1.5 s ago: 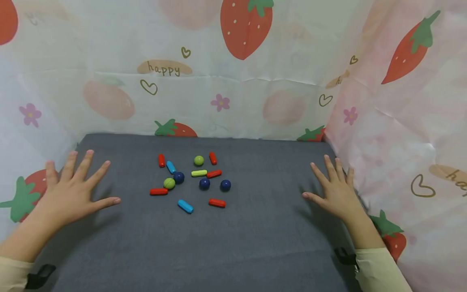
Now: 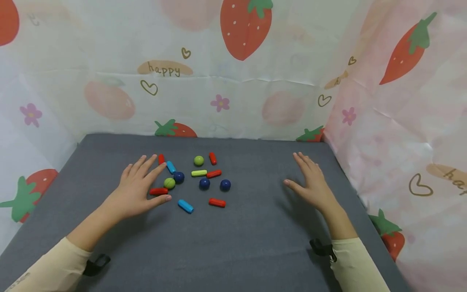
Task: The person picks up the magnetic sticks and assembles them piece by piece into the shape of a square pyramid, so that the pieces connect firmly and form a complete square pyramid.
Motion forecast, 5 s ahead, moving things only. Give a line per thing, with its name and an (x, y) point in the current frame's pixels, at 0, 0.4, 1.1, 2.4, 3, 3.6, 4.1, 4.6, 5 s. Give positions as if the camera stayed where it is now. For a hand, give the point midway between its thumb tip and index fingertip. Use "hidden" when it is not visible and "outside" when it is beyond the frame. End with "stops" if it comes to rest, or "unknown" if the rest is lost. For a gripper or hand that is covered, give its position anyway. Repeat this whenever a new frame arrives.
red magnetic stick: (217, 203) (217, 203) (217, 203) (217, 203) (217, 203) (217, 202) (218, 198) (225, 195) (233, 194)
dark blue magnetic ball: (225, 185) (225, 185) (225, 185) (225, 185) (225, 185) (225, 185) (226, 184) (240, 187) (250, 192)
left hand: (170, 179) (187, 183) (207, 192) (216, 198) (216, 199) (215, 200) (216, 197) (223, 195) (230, 193)
right hand: (283, 167) (277, 165) (259, 165) (231, 170) (225, 176) (223, 181) (223, 181) (236, 185) (245, 188)

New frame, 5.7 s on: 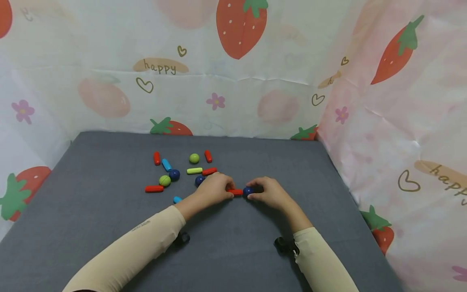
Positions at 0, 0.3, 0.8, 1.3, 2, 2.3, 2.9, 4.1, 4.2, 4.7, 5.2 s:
dark blue magnetic ball: (248, 192) (248, 192) (248, 193) (248, 193) (248, 192) (248, 193) (248, 193) (248, 193) (248, 193) (247, 199) (243, 207)
dark blue magnetic ball: (200, 181) (200, 181) (200, 181) (200, 181) (200, 181) (201, 182) (203, 182) (222, 191) (222, 192) (224, 188) (228, 186)
left hand: (232, 190) (232, 190) (233, 185) (214, 174) (201, 175) (202, 177) (204, 179) (221, 189) (221, 189) (223, 186) (227, 182)
right hand: (243, 188) (243, 188) (243, 188) (243, 188) (243, 189) (243, 189) (243, 189) (243, 189) (243, 190) (245, 194) (240, 201)

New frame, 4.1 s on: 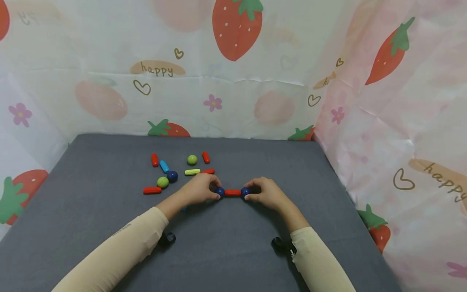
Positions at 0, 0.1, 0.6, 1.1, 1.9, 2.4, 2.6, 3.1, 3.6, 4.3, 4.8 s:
dark blue magnetic ball: (246, 193) (246, 193) (245, 200) (241, 208) (237, 210) stops
dark blue magnetic ball: (220, 192) (219, 193) (222, 189) (226, 187) stops
left hand: (219, 190) (219, 190) (221, 187) (225, 183) (227, 182) (227, 182) (226, 182) (221, 181) (192, 190) (180, 197) (181, 198)
right hand: (241, 189) (241, 190) (243, 195) (238, 202) (237, 188) (229, 180) stops

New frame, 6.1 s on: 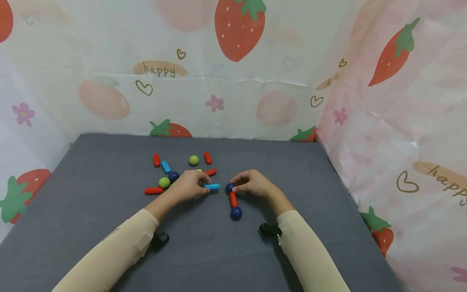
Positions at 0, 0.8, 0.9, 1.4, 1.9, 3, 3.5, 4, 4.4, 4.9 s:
green magnetic ball: (164, 182) (164, 182) (164, 182) (164, 182) (164, 182) (164, 182) (165, 182) (164, 183) (166, 180) (176, 177)
left hand: (210, 185) (215, 187) (215, 187) (214, 187) (209, 184) (170, 174) (168, 177) (170, 179) (170, 178) (180, 175)

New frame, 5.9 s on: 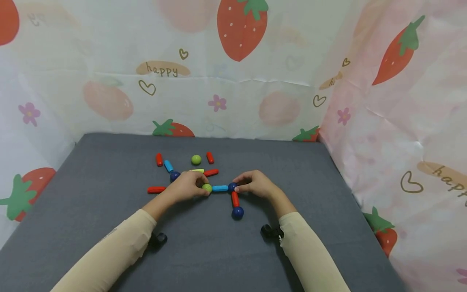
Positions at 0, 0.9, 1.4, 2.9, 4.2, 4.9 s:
red magnetic stick: (235, 200) (234, 202) (226, 211) (210, 215) stops
dark blue magnetic ball: (237, 213) (234, 216) (217, 223) (195, 215) stops
dark blue magnetic ball: (233, 188) (234, 191) (235, 200) (225, 215) stops
light blue magnetic stick: (220, 188) (221, 189) (223, 193) (225, 201) stops
green magnetic ball: (207, 189) (208, 188) (213, 185) (226, 189) stops
left hand: (208, 186) (210, 184) (214, 181) (224, 186) (204, 169) (198, 171)
right hand: (231, 184) (231, 185) (233, 196) (232, 185) (225, 183) (225, 184)

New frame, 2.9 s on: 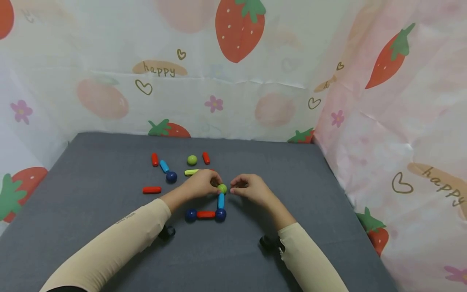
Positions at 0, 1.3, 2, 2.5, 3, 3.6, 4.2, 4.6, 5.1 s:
lime green magnetic stick: (191, 172) (191, 172) (193, 172) (194, 167) (202, 178) (210, 189) stops
left hand: (220, 186) (201, 169) (194, 172) (195, 167) (204, 177) (210, 188) (210, 189) (209, 186) (192, 178)

